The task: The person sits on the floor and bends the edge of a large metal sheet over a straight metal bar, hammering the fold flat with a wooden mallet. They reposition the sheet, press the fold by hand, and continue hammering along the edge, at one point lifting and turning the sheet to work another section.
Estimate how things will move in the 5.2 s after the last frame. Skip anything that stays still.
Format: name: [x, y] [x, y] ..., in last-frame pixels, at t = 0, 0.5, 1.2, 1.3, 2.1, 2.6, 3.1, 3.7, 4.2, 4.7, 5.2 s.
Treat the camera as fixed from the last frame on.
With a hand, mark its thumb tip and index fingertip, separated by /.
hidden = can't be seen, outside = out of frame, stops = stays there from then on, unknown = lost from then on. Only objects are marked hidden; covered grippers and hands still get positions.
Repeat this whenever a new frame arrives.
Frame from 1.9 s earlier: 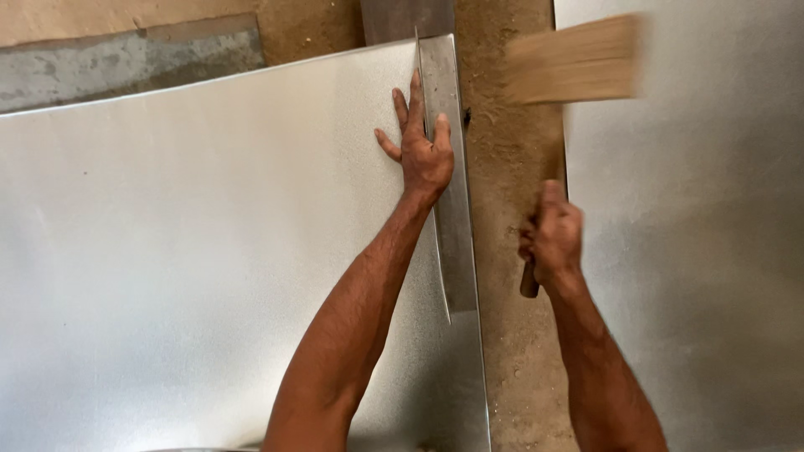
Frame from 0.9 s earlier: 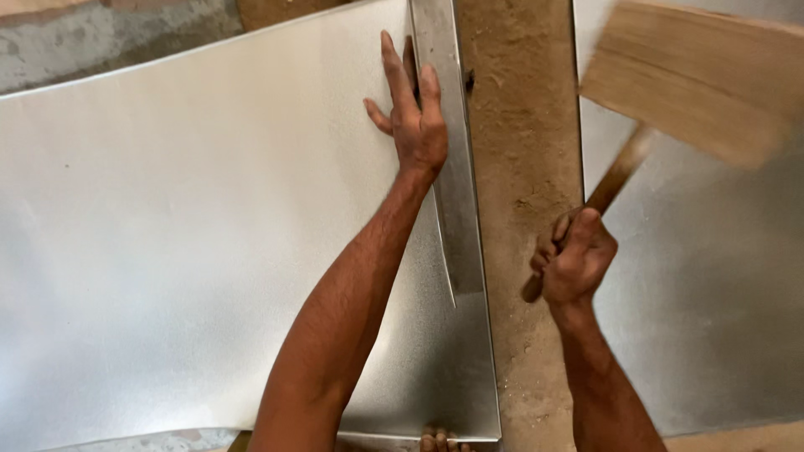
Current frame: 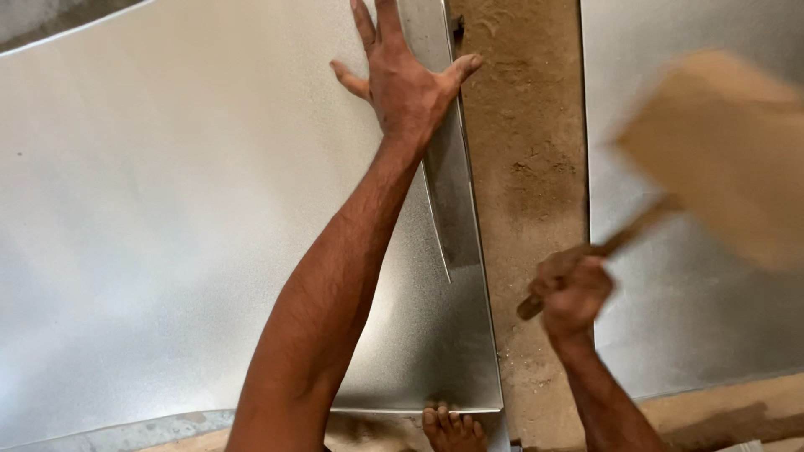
wooden mallet: [703, 176] [675, 167] [700, 307] [541, 234] [557, 88] outside outside outside [583, 315] [589, 335] [588, 326]
metal angle bar: [447, 126] [446, 130] [444, 135] [447, 130] [445, 109] [442, 96] [442, 106] [440, 104] [385, 192] outside outside
large metal sheet with folded edges: [207, 201] [207, 201] [207, 201] [207, 201] [207, 201] [207, 201] [207, 201] [207, 201] [207, 201] [177, 217] [236, 194]
left hand: [474, 49]/outside [460, 58]/outside [459, 60]/outside [462, 60]/outside [417, 19]/outside [420, 18]/outside [469, 39]/outside outside [385, 203]/[359, 145] [329, 367]/[336, 360] [353, 334]/[357, 320]
right hand: [569, 249]/[550, 275] [578, 263]/[555, 285] [571, 319]/[553, 327] [564, 317]/[555, 324] [552, 223]/[531, 246] [547, 151]/[526, 190] [561, 83]/[534, 143] [572, 90]/[540, 138] [549, 376]/[561, 365] [539, 314]/[549, 311] [551, 217]/[563, 216]

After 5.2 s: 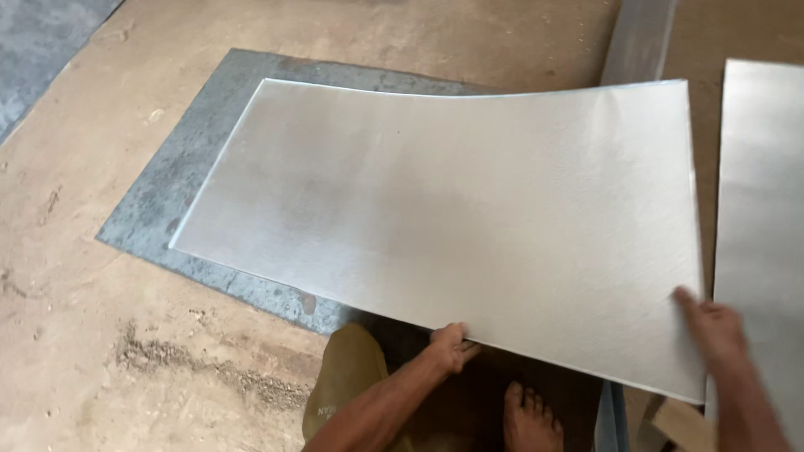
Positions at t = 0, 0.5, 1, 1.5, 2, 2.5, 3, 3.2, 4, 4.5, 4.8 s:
wooden mallet: [682, 427] [682, 427] [682, 427] [682, 427] [682, 427] [682, 427] [682, 427] [682, 427] outside outside outside
metal angle bar: [611, 421] [611, 421] [611, 421] [611, 421] [611, 421] [611, 421] outside [667, 396] [610, 419] [605, 432] [609, 437]
large metal sheet with folded edges: [446, 213] [585, 223] [538, 209] [498, 218] [477, 235] [487, 233] [469, 283] stops
left hand: [470, 322]/[475, 321] [461, 271]/[455, 275] [373, 311]/[373, 315] [362, 355]/[362, 357] [338, 385]/[329, 386] [359, 380]/[334, 363] [560, 369]/[560, 347] [639, 381]/[612, 318] outside/[598, 377] outside/[618, 410] outside/[616, 420]
right hand: [679, 297]/[685, 320] [537, 437]/[531, 442] [687, 336]/[743, 333] [610, 384]/[619, 366] [575, 438]/[595, 412] [573, 448]/[593, 423] outside outside outside outside outside

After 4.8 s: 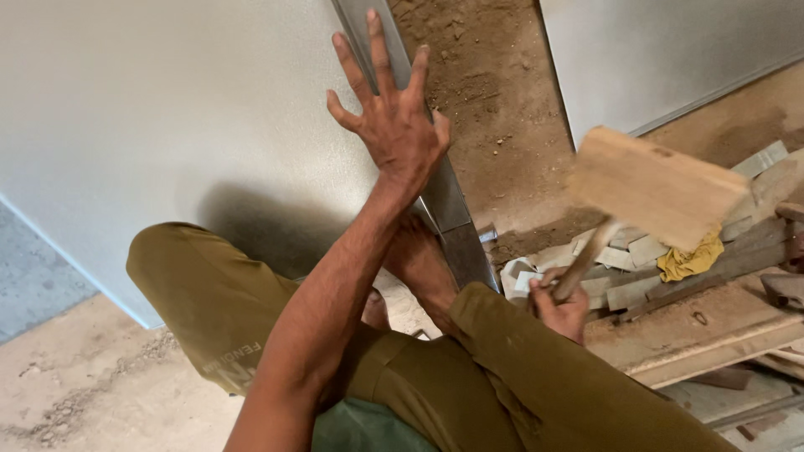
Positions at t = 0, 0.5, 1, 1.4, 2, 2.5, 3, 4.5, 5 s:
wooden mallet: [643, 201] [568, 215] [547, 69] outside outside outside [627, 23] [536, 171] [547, 255]
metal angle bar: [408, 94] [413, 94] [375, 56] [376, 68] [383, 71] [386, 64] [407, 71] [411, 101] [410, 95]
left hand: [429, 115]/[426, 53] [432, 114]/[429, 61] [440, 29]/outside [401, 13]/outside [422, 24]/outside [435, 97]/[342, 19] [388, 67]/[347, 28] [406, 9]/outside unknown
right hand: [533, 286]/[538, 285] [544, 287]/[546, 307] [541, 157]/[538, 159] outside/[469, 47] [508, 19]/[496, 77] [515, 81]/[500, 126] [531, 145]/[516, 179] [378, 240]/[365, 226] [381, 240]/[362, 223]

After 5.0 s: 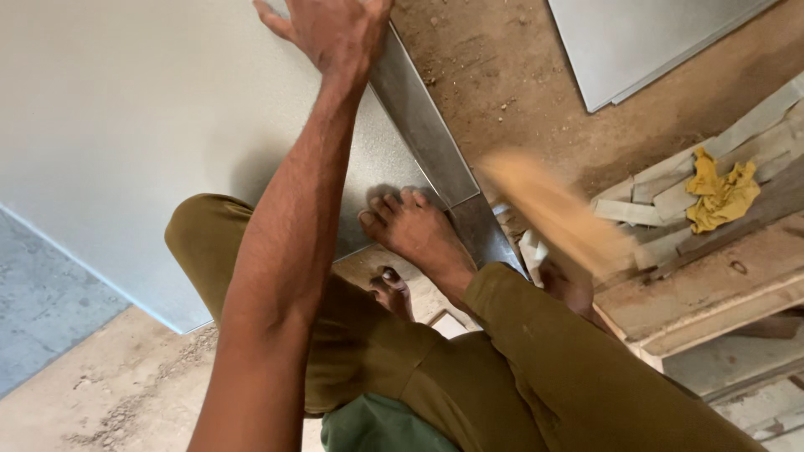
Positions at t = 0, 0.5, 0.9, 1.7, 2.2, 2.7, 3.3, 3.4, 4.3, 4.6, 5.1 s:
wooden mallet: [559, 223] [574, 203] [562, 47] outside outside outside outside outside outside outside outside
metal angle bar: [395, 77] [395, 71] [395, 66] [387, 47] [385, 45] [372, 55] outside outside outside outside outside
right hand: [389, 227]/[368, 212] [388, 224]/[370, 209] [392, 225]/[378, 212] [482, 77]/[490, 122] outside/[477, 55] outside/[431, 57] [412, 80]/[439, 83] [409, 84]/[432, 85] outside outside outside

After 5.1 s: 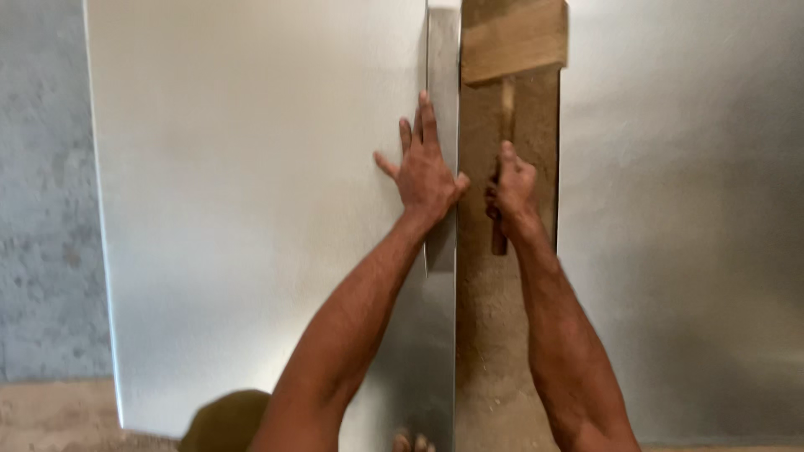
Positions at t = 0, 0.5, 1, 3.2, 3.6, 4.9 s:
wooden mallet: [511, 60] [574, 103] [668, 151] [673, 396] [506, 240] [678, 105]
metal angle bar: [442, 141] [445, 141] [445, 148] hidden [455, 171] [453, 145]
left hand: [462, 181]/[422, 98] [460, 177]/[424, 96] [477, 209]/[421, 132] unknown
right hand: [521, 140]/[511, 178] [543, 187]/[521, 212] [570, 230]/[537, 253] [531, 374]/[511, 385] [516, 334]/[499, 353] [536, 160]/[515, 198]

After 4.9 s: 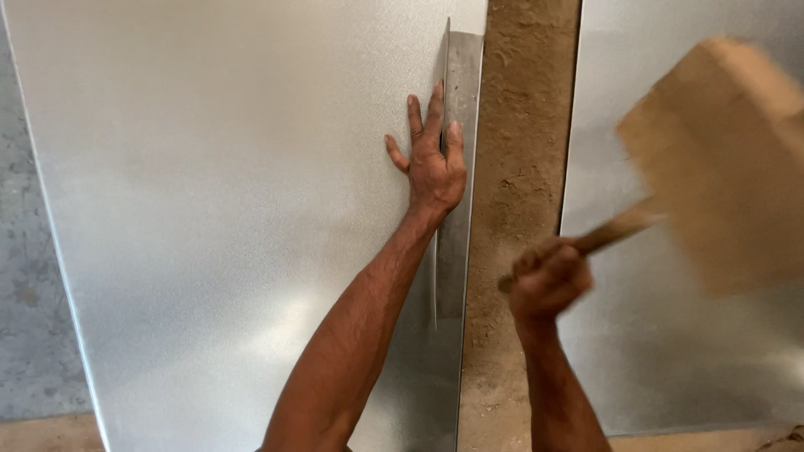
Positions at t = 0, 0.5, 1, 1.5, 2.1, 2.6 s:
wooden mallet: [710, 182] [671, 35] [529, 319] [625, 246] [611, 238] [611, 232]
metal angle bar: [459, 176] [454, 182] [420, 171] outside outside outside
left hand: [458, 129]/[439, 88] [464, 137]/[433, 87] [408, 225]/[379, 169] [461, 30]/outside [429, 85]/[406, 17] [447, 85]/[416, 27]
right hand: [554, 217]/[526, 247] [594, 161]/[557, 195] [533, 392]/[497, 405] [663, 303]/[659, 294] [655, 287]/[653, 292] [656, 277]/[663, 297]

